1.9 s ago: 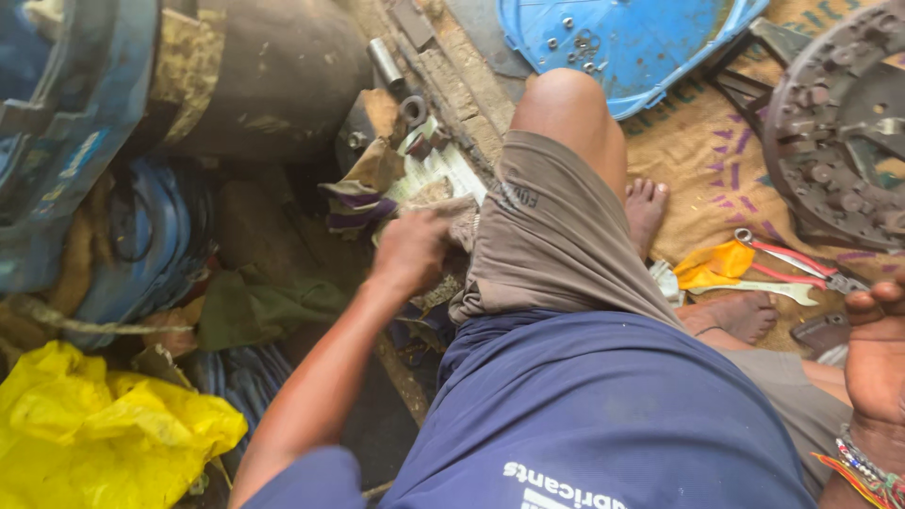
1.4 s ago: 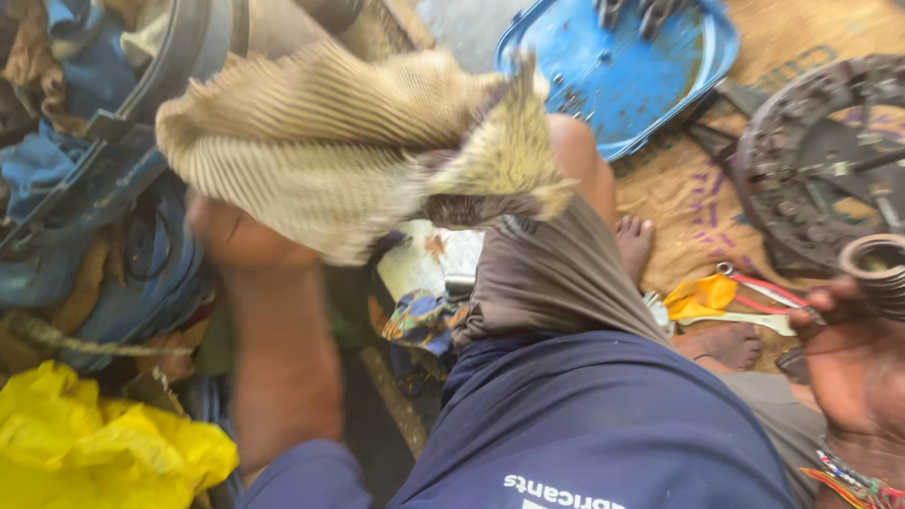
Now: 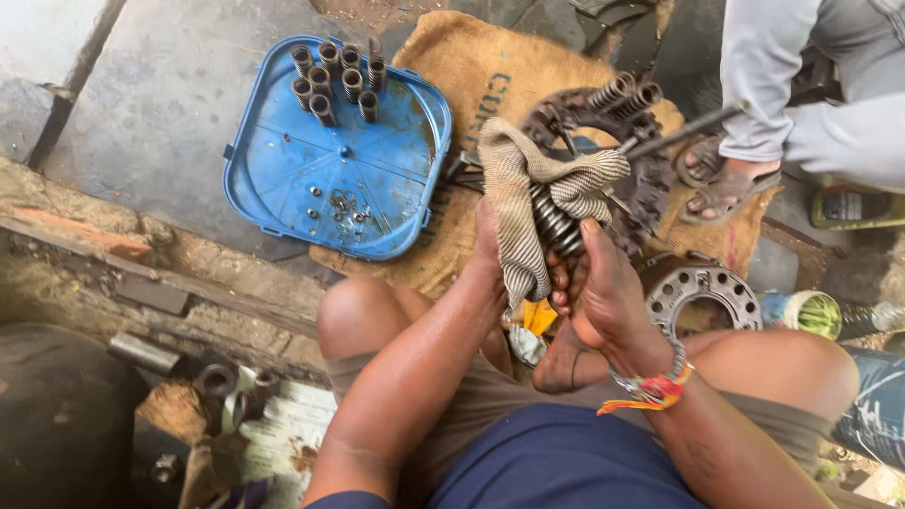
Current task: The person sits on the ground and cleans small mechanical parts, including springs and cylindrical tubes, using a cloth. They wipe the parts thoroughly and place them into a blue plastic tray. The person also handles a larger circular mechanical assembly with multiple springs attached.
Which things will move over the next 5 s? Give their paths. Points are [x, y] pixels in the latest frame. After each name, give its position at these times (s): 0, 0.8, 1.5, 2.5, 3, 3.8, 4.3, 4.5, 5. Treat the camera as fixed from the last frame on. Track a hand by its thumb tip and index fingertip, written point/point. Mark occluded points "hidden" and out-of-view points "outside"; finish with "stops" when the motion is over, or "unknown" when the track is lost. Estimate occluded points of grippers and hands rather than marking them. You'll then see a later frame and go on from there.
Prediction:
beige striped cloth: [526, 191] [523, 183] [526, 184] [490, 182] [426, 165] [435, 178] [434, 177] [439, 176] [442, 172]
steel coil spring: [556, 222] [555, 211] [557, 216] [650, 133] [617, 100] [616, 84] [620, 70] [608, 89] [604, 93]
left hand: [522, 176]/[538, 172] [512, 158]/[539, 150] [515, 160]/[541, 152] [471, 130]/[495, 120] [427, 139]/[445, 133] [432, 152]/[447, 148] stops
right hand: [566, 238]/[571, 260] [548, 248]/[583, 224] [591, 224]/[565, 245] [652, 155]/[672, 117] [608, 102]/[635, 84] [618, 78]/[637, 73] [615, 78]/[629, 42] [612, 95]/[616, 68] [605, 104]/[618, 75]

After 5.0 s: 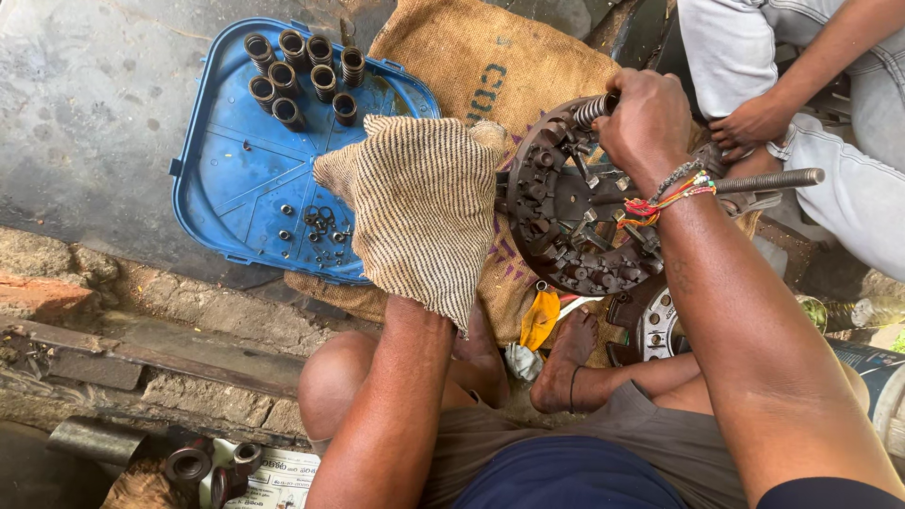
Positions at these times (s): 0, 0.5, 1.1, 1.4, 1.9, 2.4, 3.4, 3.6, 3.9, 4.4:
beige striped cloth: [417, 209] [413, 212] [417, 215] [420, 214] [582, 246] [521, 265] [451, 176] [435, 155] [465, 194] [521, 267]
steel coil spring: [344, 109] [344, 109] [344, 109] [344, 109] [344, 109] [344, 109] [454, 96] [511, 194] [575, 265] [552, 238]
left hand: [406, 183]/[422, 173] [409, 183]/[423, 175] [413, 184]/[427, 175] [413, 189]/[427, 180] [409, 235]/[421, 226] [413, 240]/[425, 232] unknown
right hand: [596, 124]/[611, 91] [586, 121]/[612, 97] [595, 126]/[613, 86] [601, 127]/[617, 98] [556, 77]/[558, 64] [352, 122]/[345, 97] [483, 112]/[481, 119] [527, 231]/[538, 214] [575, 305]/[607, 266] [608, 262]/[589, 257]

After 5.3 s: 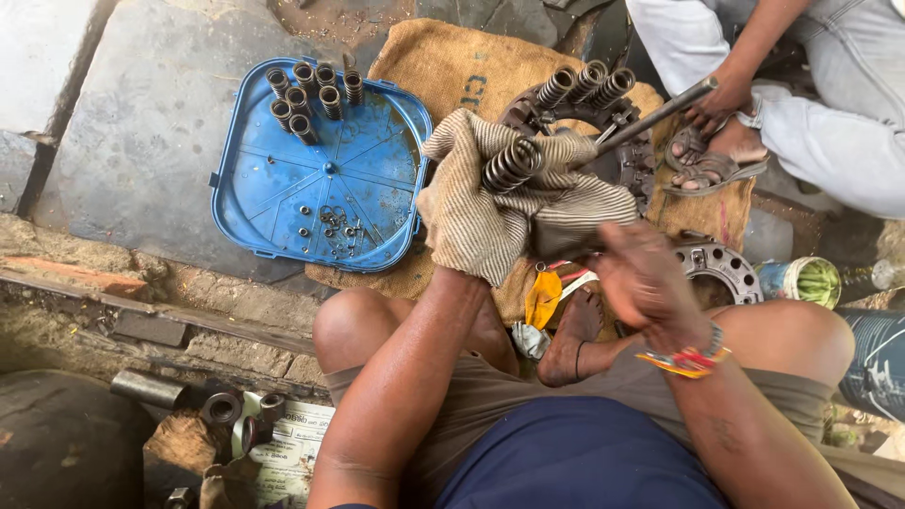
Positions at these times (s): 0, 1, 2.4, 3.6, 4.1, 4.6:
beige striped cloth: [509, 201] [585, 357] [580, 377] [578, 379] [567, 353] [596, 365]
steel coil spring: [512, 165] [609, 329] [569, 280] [662, 312] [630, 358] [635, 352]
left hand: [460, 136]/[497, 139] [630, 326]/[609, 309] [529, 296]/[547, 295] [602, 388]/[582, 325] [653, 415]/[612, 330] [687, 413]/[645, 318]
right hand: [604, 226]/[583, 224] [684, 339]/[662, 310] [716, 399]/[662, 377] [692, 347]/[667, 337] [605, 400]/[602, 377] [614, 453]/[606, 432]

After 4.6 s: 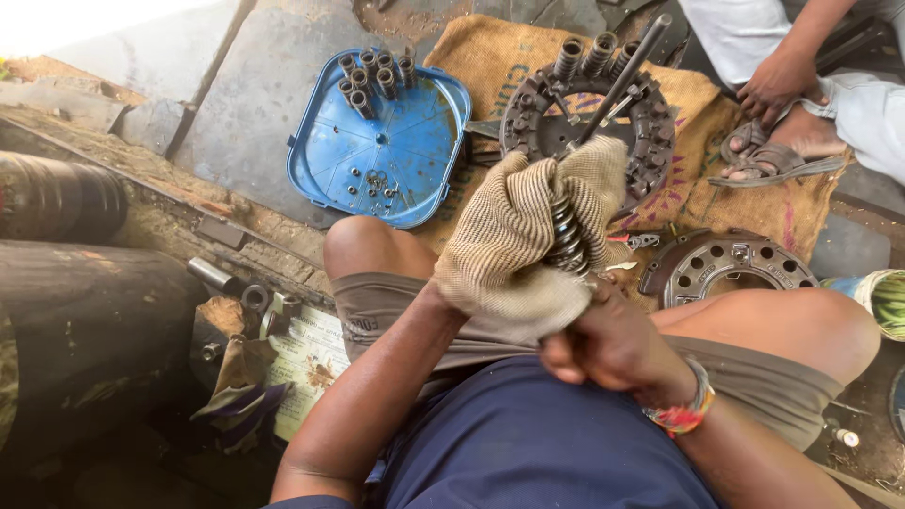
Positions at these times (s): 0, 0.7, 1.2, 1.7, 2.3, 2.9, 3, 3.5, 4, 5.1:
beige striped cloth: [526, 240] [520, 232] [509, 227] [513, 241] [575, 221] [552, 277] [573, 271] [555, 271] [577, 262] [546, 281]
steel coil spring: [566, 236] [556, 253] [549, 263] [573, 254] [590, 256] [560, 267] [576, 253] [563, 263] [566, 250] hidden
left hand: [575, 258]/[554, 181] [568, 234]/[546, 186] [569, 254]/[544, 190] [512, 263]/[525, 231] [555, 259]/[551, 224] [550, 216]/[572, 238] [549, 218]/[556, 227] [537, 218]/[551, 228] [560, 236]/[548, 216] [566, 312]/[512, 240]
right hand: [551, 343]/[550, 328] [542, 282]/[549, 269] [549, 305]/[564, 287] [563, 293]/[548, 282] [586, 283]/[584, 256] [584, 296]/[582, 282] [578, 276]/[589, 266] [583, 290]/[575, 272] [625, 295]/[619, 264] [548, 337]/[531, 308]

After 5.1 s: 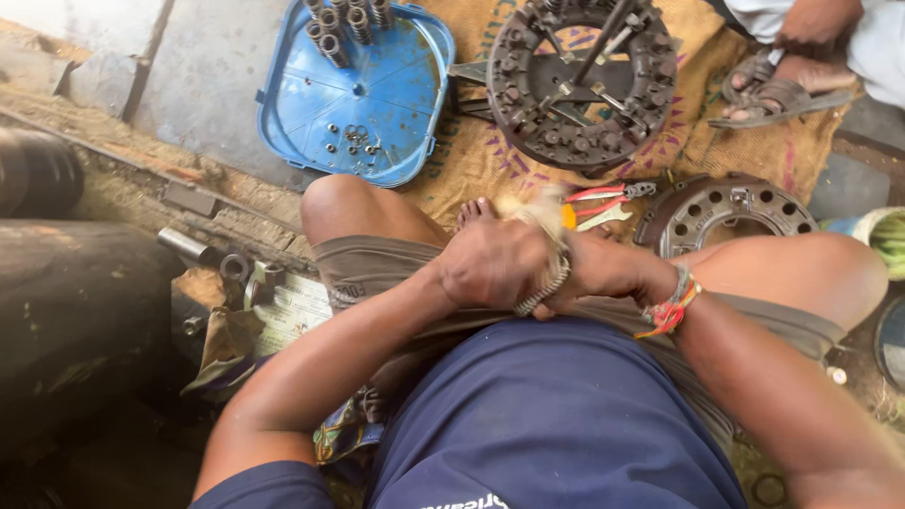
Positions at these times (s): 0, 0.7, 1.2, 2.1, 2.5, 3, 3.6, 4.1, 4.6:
beige striped cloth: [542, 247] [563, 225] [563, 249] [557, 254] [555, 246] [553, 237] [550, 226] hidden hidden
steel coil spring: hidden [557, 245] [575, 231] [608, 205] [589, 210] [568, 217] [543, 224] [550, 239] [554, 241]
left hand: [563, 279]/[505, 205] [544, 228]/[537, 212] [564, 280]/[561, 261] [530, 248]/[494, 208] [569, 207]/[557, 197] [523, 258]/[522, 246] [539, 244]/[528, 211] [552, 218]/[523, 224] [550, 235]/[520, 231]
right hand: [544, 305]/[526, 276] [597, 222]/[583, 239] [551, 297]/[542, 244] [582, 232]/[579, 202] [547, 243]/[552, 216] [519, 292]/[509, 258] [540, 262]/[547, 240] [551, 236]/[559, 224] [551, 254]/[564, 240]

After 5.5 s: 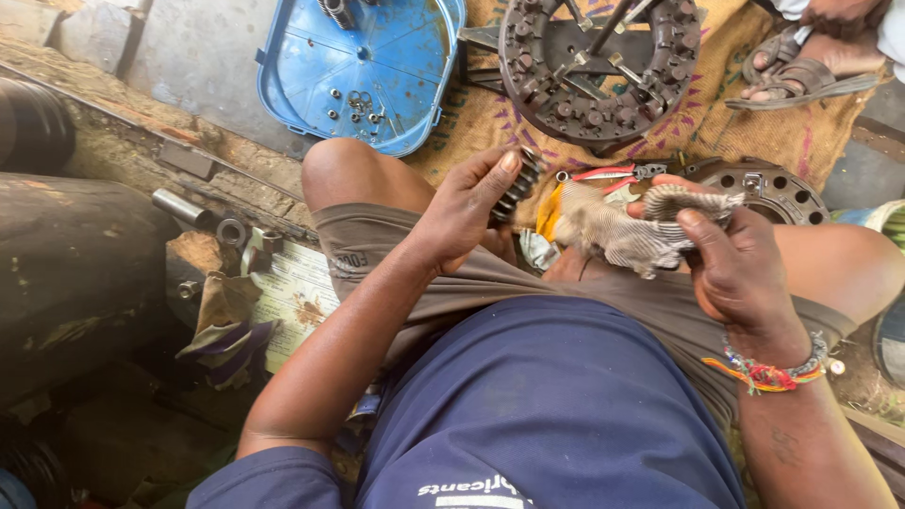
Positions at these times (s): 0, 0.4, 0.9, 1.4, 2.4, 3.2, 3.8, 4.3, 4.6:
beige striped cloth: [636, 226] [564, 213] [563, 218] [562, 222] [572, 221] [575, 211] [566, 228] [641, 243] [608, 248]
steel coil spring: [515, 185] [524, 199] [534, 216] [545, 233] [551, 223] [557, 221] [544, 222] [553, 197] [533, 199]
left hand: [512, 160]/[533, 170] [544, 187]/[546, 132] [569, 277]/[608, 251] [556, 261]/[541, 208] [564, 239]/[531, 219] [551, 211]/[540, 229] [532, 195]/[545, 213] [525, 188]/[531, 191] [501, 187]/[519, 197]
right hand: [683, 213]/[659, 185] [553, 269]/[575, 177] [544, 294]/[526, 272] [561, 276]/[556, 228] [555, 254]/[566, 202] [569, 214]/[577, 191] [571, 220]/[562, 186] [673, 200]/[666, 198] [623, 204]/[609, 231]

